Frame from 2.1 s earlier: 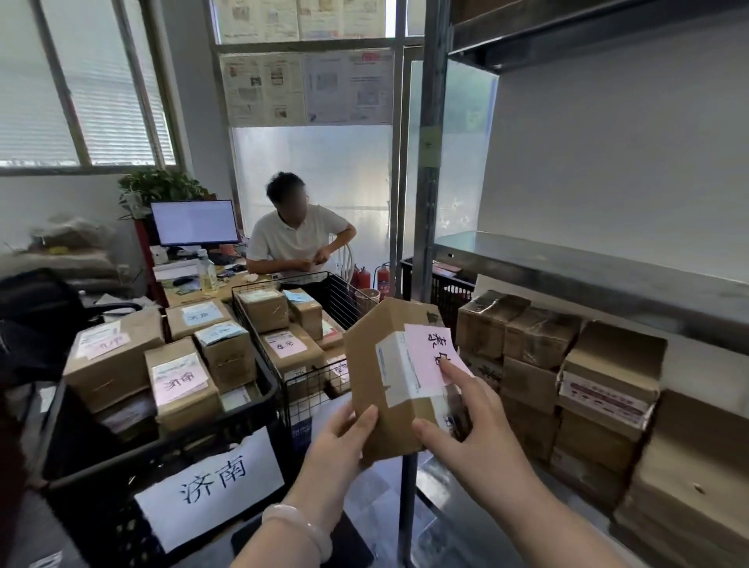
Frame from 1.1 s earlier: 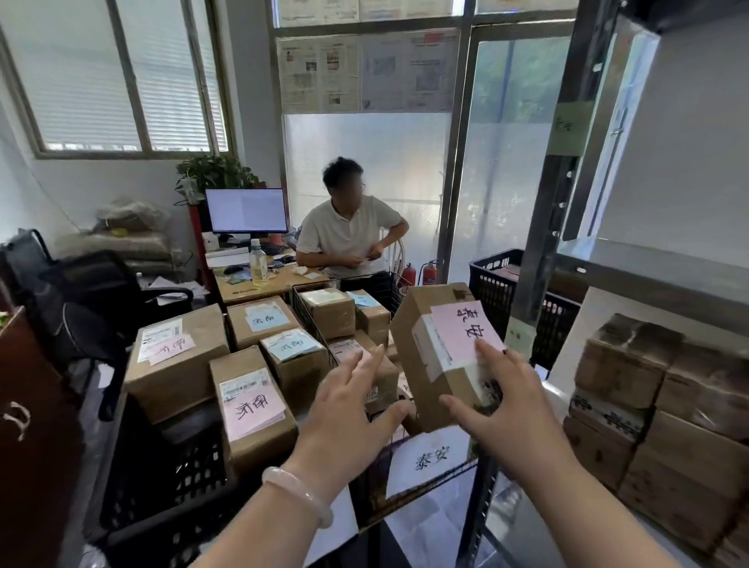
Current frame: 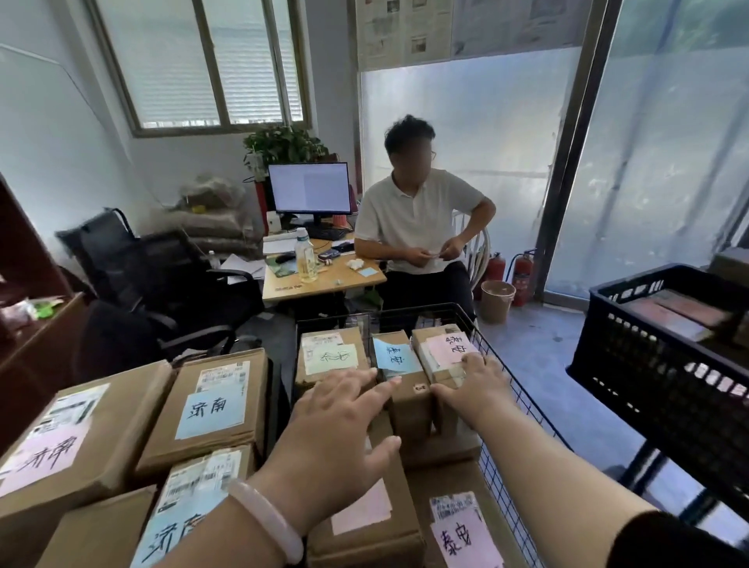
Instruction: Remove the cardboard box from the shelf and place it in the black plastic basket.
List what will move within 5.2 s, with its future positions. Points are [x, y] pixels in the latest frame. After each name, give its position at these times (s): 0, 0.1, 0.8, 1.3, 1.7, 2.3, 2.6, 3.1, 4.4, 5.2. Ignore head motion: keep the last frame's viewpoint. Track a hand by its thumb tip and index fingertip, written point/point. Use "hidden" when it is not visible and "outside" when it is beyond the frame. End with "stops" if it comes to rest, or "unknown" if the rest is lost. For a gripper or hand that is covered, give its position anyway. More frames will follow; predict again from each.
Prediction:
small cardboard box with pink note and white tape: [447, 361] [444, 362] [449, 379] stops
left hand: [401, 427]/[397, 358] [400, 426]/[396, 360] [401, 458]/[399, 389] outside unknown
right hand: [430, 384]/[463, 357] [427, 386]/[457, 362] [424, 430]/[449, 378] outside unknown

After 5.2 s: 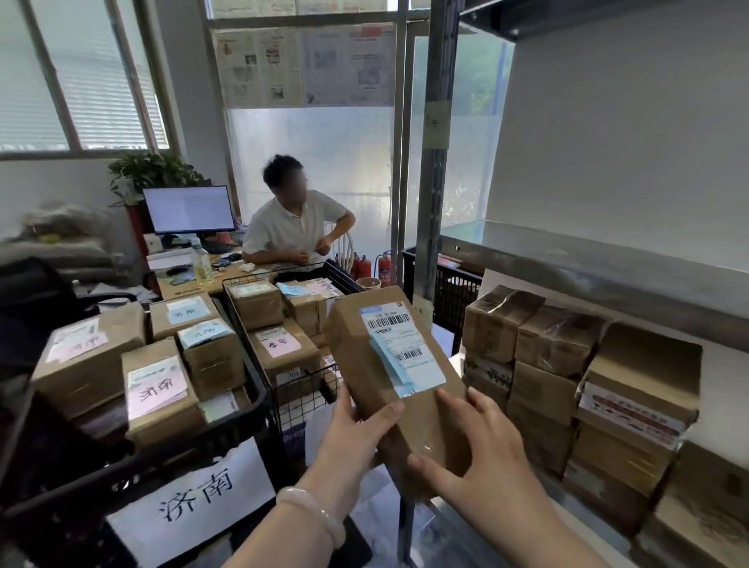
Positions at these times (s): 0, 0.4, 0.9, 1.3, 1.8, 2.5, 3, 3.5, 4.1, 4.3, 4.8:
long cardboard box with blue note: [398, 386] [393, 402] [356, 392] [305, 373] [133, 381] [100, 418] [106, 439] [108, 455] stops
left hand: [408, 405]/[380, 370] [379, 416]/[348, 347] [311, 395]/[310, 345] [247, 369]/[243, 331] [72, 374]/[38, 353] [45, 396]/[23, 398] [97, 401]/[66, 375] [121, 408]/[107, 368] [381, 406]/[382, 346] [487, 437]/[493, 367] [737, 554]/[736, 476]
right hand: [410, 455]/[443, 380] [410, 390]/[454, 338] [362, 385]/[369, 374] [288, 356]/[321, 347] [117, 342]/[149, 334] [141, 346]/[138, 335] [158, 350]/[154, 340] [154, 375]/[158, 347] [377, 423]/[416, 358] [487, 448]/[535, 387] outside

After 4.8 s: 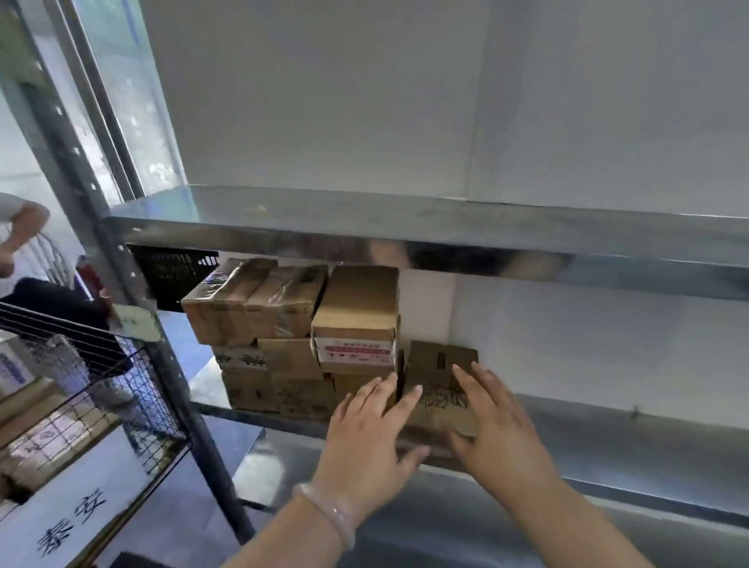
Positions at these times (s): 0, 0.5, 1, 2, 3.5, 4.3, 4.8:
cardboard box with flower drawing: [441, 392] [444, 390] [453, 399] [333, 489] outside outside [5, 362]
left hand: [430, 435]/[420, 372] [459, 420]/[440, 389] [465, 421]/[444, 383] outside/[253, 495] outside outside outside
right hand: [438, 420]/[456, 359] [464, 415]/[475, 376] [476, 420]/[476, 393] outside/[345, 515] unknown

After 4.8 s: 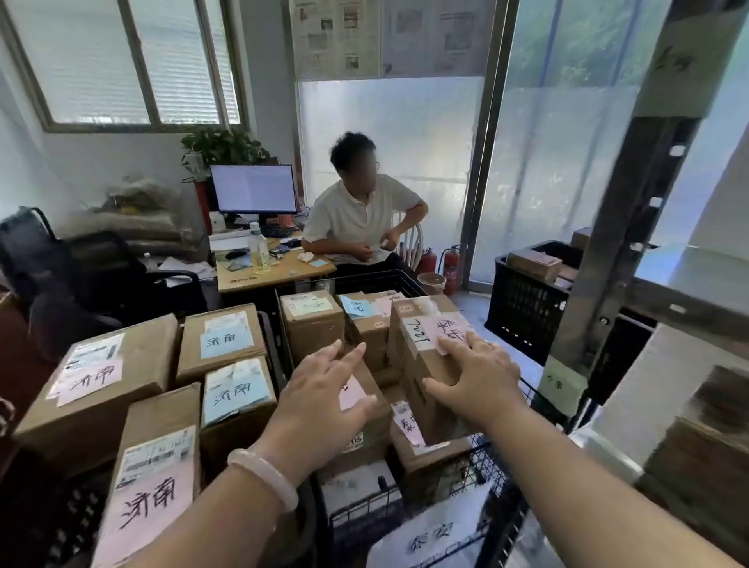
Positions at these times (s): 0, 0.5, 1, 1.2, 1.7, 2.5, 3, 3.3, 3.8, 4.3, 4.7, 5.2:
cardboard box with flower drawing: [435, 357] [408, 376] [409, 372] [417, 382] stops
cardboard box with red and white tape: outside outside outside outside outside outside outside outside outside outside outside [370, 390]
left hand: [377, 391]/[360, 333] [378, 379]/[368, 338] [391, 403]/[386, 351] [405, 434]/[399, 369] outside unknown
right hand: [423, 377]/[441, 334] [397, 399]/[407, 355] [403, 412]/[420, 355] [414, 438]/[439, 369] outside unknown

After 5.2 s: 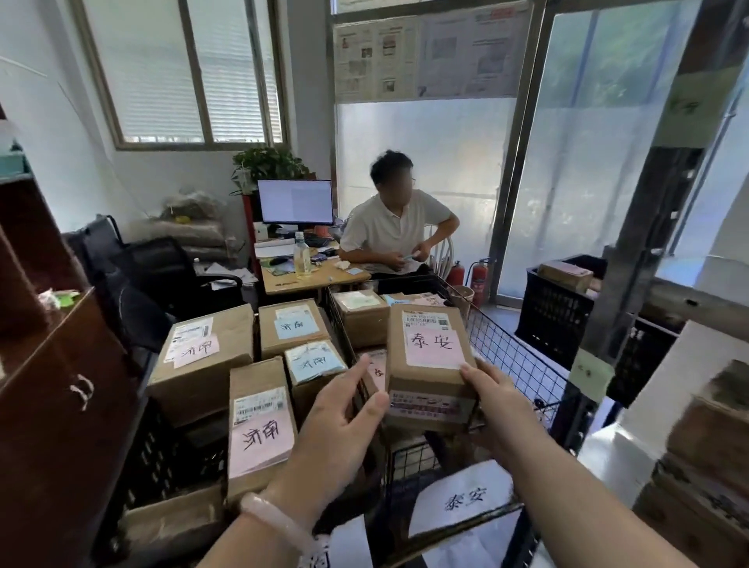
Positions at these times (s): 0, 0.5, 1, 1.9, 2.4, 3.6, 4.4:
cardboard box with red and white tape: [428, 363] [390, 347] [384, 350] stops
yellowish taped cardboard box with pink note: outside outside outside outside outside outside [645, 549]
left hand: [380, 385]/[365, 345] [360, 332]/[358, 305] [405, 341]/[396, 302] outside outside outside outside/[544, 505]
right hand: [463, 367]/[465, 358] [416, 335]/[418, 342] [415, 342]/[428, 317] outside outside outside outside/[713, 468]

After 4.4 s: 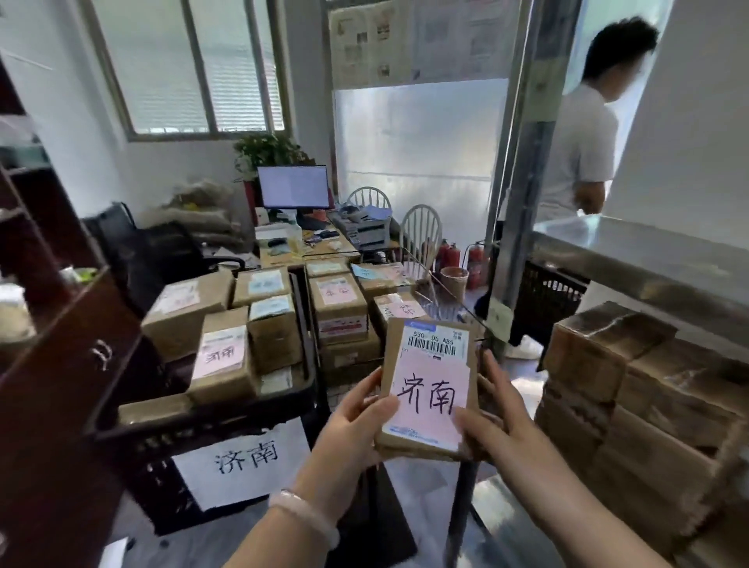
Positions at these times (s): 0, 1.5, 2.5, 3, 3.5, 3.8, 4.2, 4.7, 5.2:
yellowish taped cardboard box with pink note: [428, 386] [168, 352] [161, 351] stops
small cardboard box with blue note: outside outside outside outside outside outside outside outside [732, 488]
left hand: [404, 406]/[389, 375] [175, 344]/[159, 341] [345, 346]/[343, 298] [626, 480]/[637, 408] outside outside outside outside [614, 460]/[710, 491]
right hand: [452, 404]/[487, 340] [242, 335]/[243, 313] [345, 374]/[375, 320] [620, 492]/[684, 432] outside outside outside outside outside

